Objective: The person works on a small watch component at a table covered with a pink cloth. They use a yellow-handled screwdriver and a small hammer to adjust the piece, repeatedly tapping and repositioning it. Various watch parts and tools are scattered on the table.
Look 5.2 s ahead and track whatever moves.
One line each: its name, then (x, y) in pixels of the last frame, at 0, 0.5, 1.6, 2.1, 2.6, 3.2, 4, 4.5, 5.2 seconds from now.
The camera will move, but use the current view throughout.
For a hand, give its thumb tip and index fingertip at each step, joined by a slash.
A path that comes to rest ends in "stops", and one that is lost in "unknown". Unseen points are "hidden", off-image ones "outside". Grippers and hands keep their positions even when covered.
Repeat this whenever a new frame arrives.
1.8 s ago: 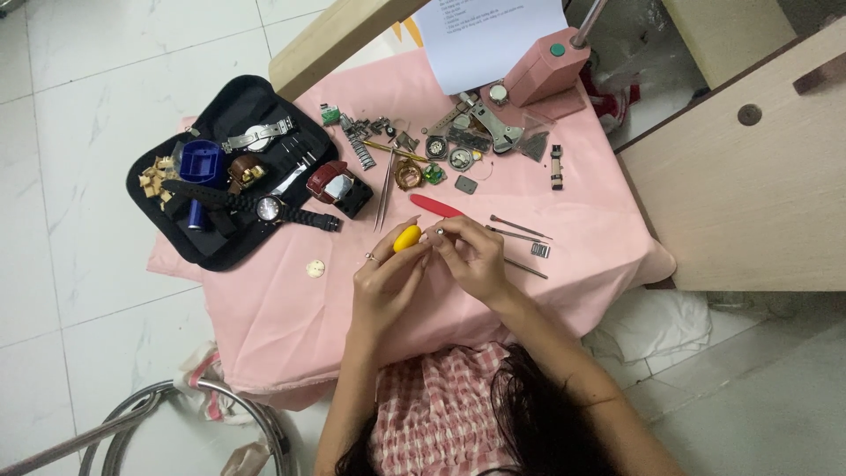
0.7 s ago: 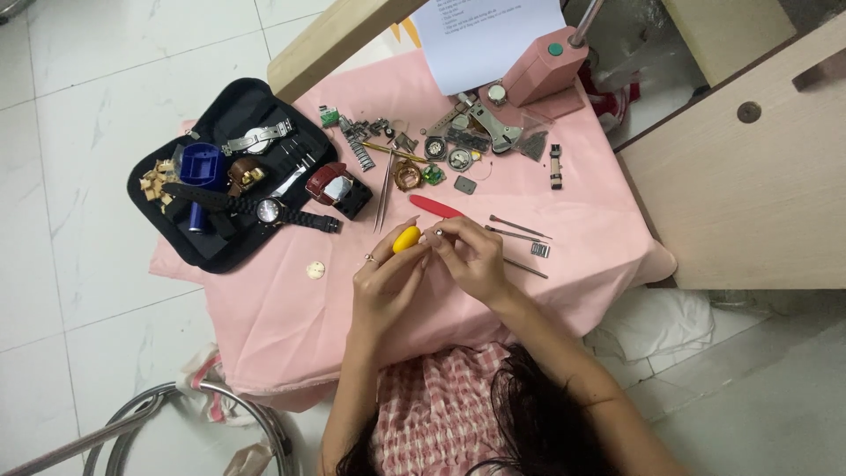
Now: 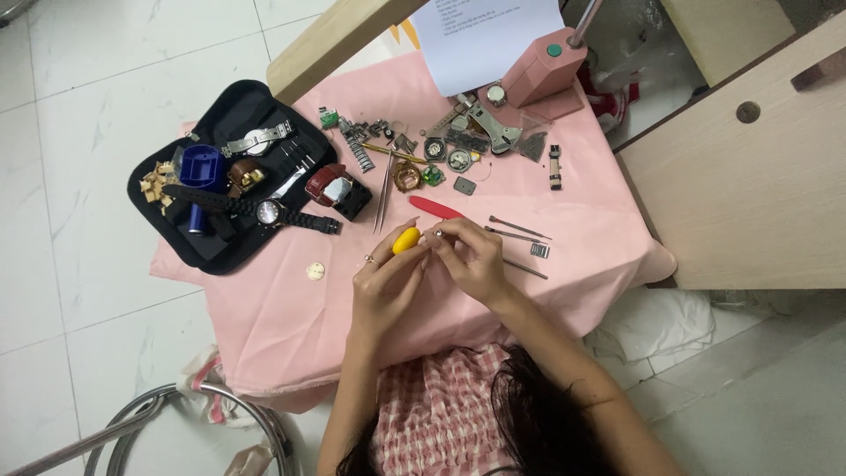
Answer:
right hand: (431, 235)/(429, 236) (431, 236)/(429, 235) (429, 234)/(427, 235) (427, 235)/(429, 236) (427, 234)/(429, 235) (433, 223)/(435, 223) stops

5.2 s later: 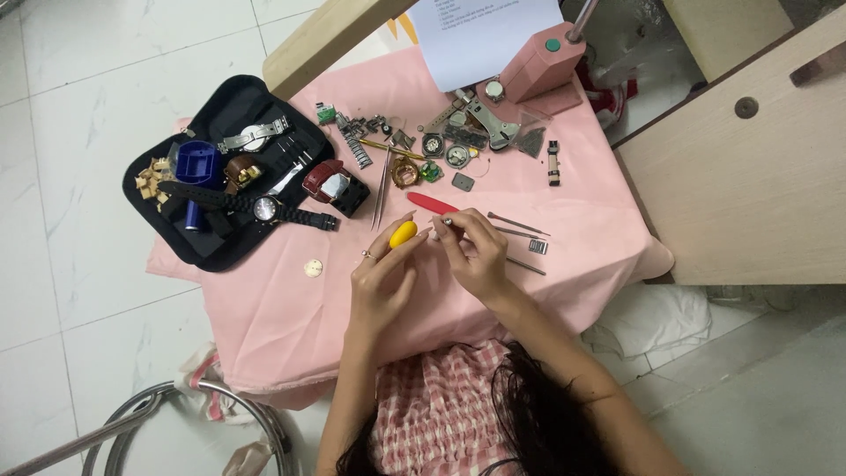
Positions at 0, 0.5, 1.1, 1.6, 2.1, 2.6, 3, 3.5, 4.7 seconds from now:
small metal watch component: (439, 226) (439, 227) (439, 228) (439, 229) (434, 238) (434, 239) (434, 246) (431, 247) (427, 254)
right hand: (436, 219)/(438, 220) (432, 221)/(435, 221) (435, 222)/(436, 222) (434, 223)/(437, 223) (437, 231)/(437, 231) (440, 236)/(437, 235) (434, 245)/(433, 242) (427, 246)/(427, 241) (425, 253)/(424, 247)

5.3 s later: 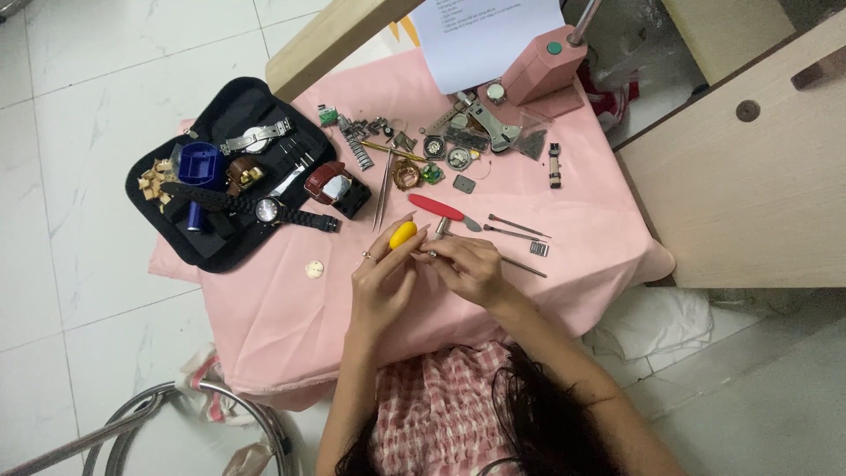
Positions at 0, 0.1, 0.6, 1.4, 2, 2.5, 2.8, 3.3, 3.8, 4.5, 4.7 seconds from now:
small metal watch component: (426, 253) (426, 253) (426, 251) (426, 251) (427, 250) (430, 240) stops
left hand: (413, 260)/(426, 234) (414, 261)/(426, 233) (414, 260)/(426, 233) (413, 261)/(427, 233) (397, 266)/(425, 232) stops
right hand: (421, 253)/(422, 249) (421, 253)/(422, 249) (421, 251)/(420, 247) (421, 249)/(419, 248) (424, 249)/(422, 244) (425, 242)/(424, 241) (427, 240)/(427, 241) stops

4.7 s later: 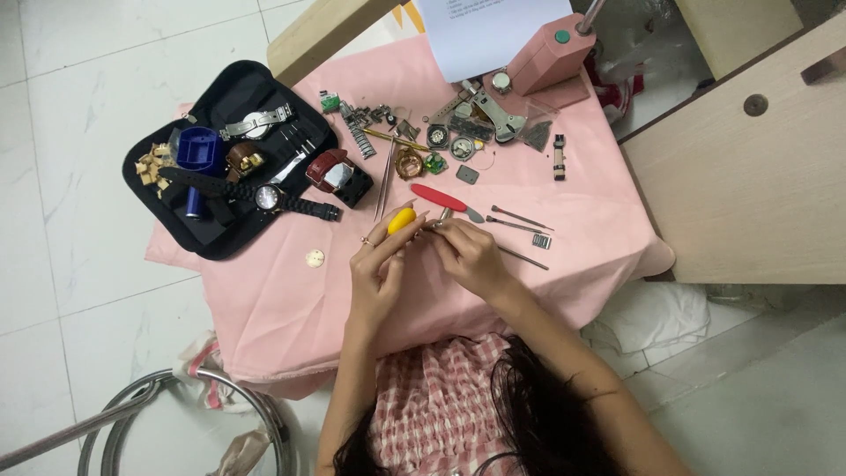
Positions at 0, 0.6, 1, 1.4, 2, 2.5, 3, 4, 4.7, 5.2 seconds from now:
small metal hammer: (509, 251) (509, 251) (509, 251) (509, 251) (509, 251) (509, 251) (509, 251) (490, 242) (489, 230) (474, 250)
small metal watch component: (431, 225) (431, 225) (431, 225) (429, 224) (429, 226) (424, 236) (421, 236) (418, 243) stops
left hand: (401, 249)/(424, 219) (401, 248)/(424, 219) (401, 249)/(424, 220) (399, 246)/(423, 217) (399, 246)/(422, 218) (401, 246)/(423, 219) (415, 240)/(425, 224) stops
right hand: (433, 228)/(430, 232) (432, 231)/(435, 231) (431, 230)/(433, 228) (433, 227)/(437, 225) (431, 229)/(434, 230) (423, 237)/(423, 236) (420, 239)/(415, 238) (484, 240)/(490, 231) (511, 239)/(500, 247) (500, 251)/(489, 263)

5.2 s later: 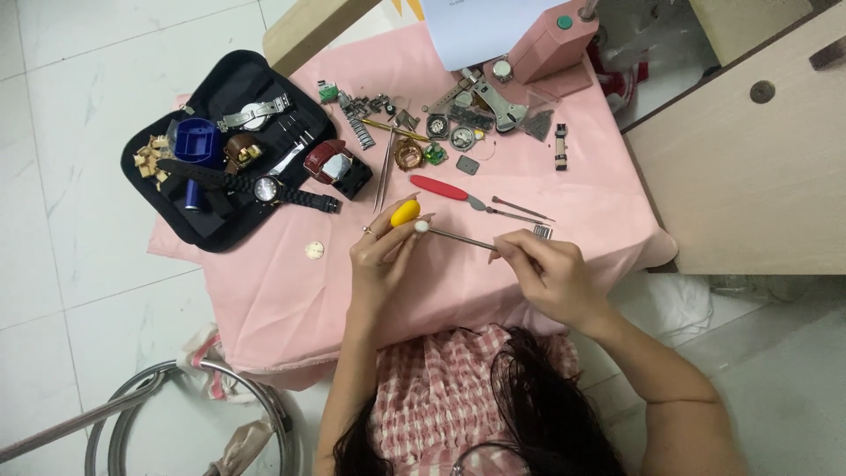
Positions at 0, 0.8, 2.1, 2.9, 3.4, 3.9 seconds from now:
small metal hammer: (473, 242) (465, 250) (527, 254) stops
left hand: (417, 232)/(425, 222) (413, 232)/(424, 221) (417, 233)/(422, 220) (393, 249)/(421, 214) stops
right hand: (502, 243)/(490, 255) (492, 252)/(487, 254) (435, 247)/(434, 223) (424, 225)/(424, 222) stops

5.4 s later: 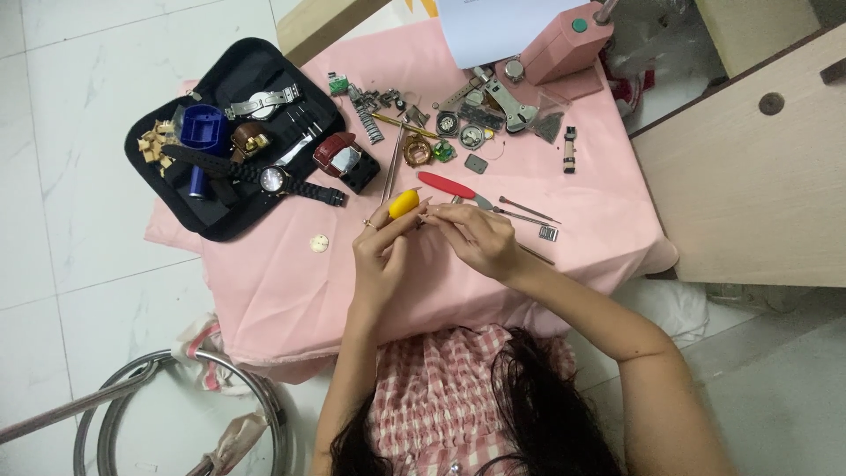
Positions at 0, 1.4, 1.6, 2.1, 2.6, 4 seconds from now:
left hand: (399, 236)/(428, 206) (422, 230)/(426, 219) (422, 231)/(426, 220) (424, 230)/(427, 219) (429, 233)/(427, 215) (422, 242)/(431, 219)
right hand: (432, 214)/(434, 214) (421, 229)/(409, 225) (422, 231)/(408, 225) (419, 231)/(412, 226) (418, 222)/(413, 221) (428, 227)/(420, 226)

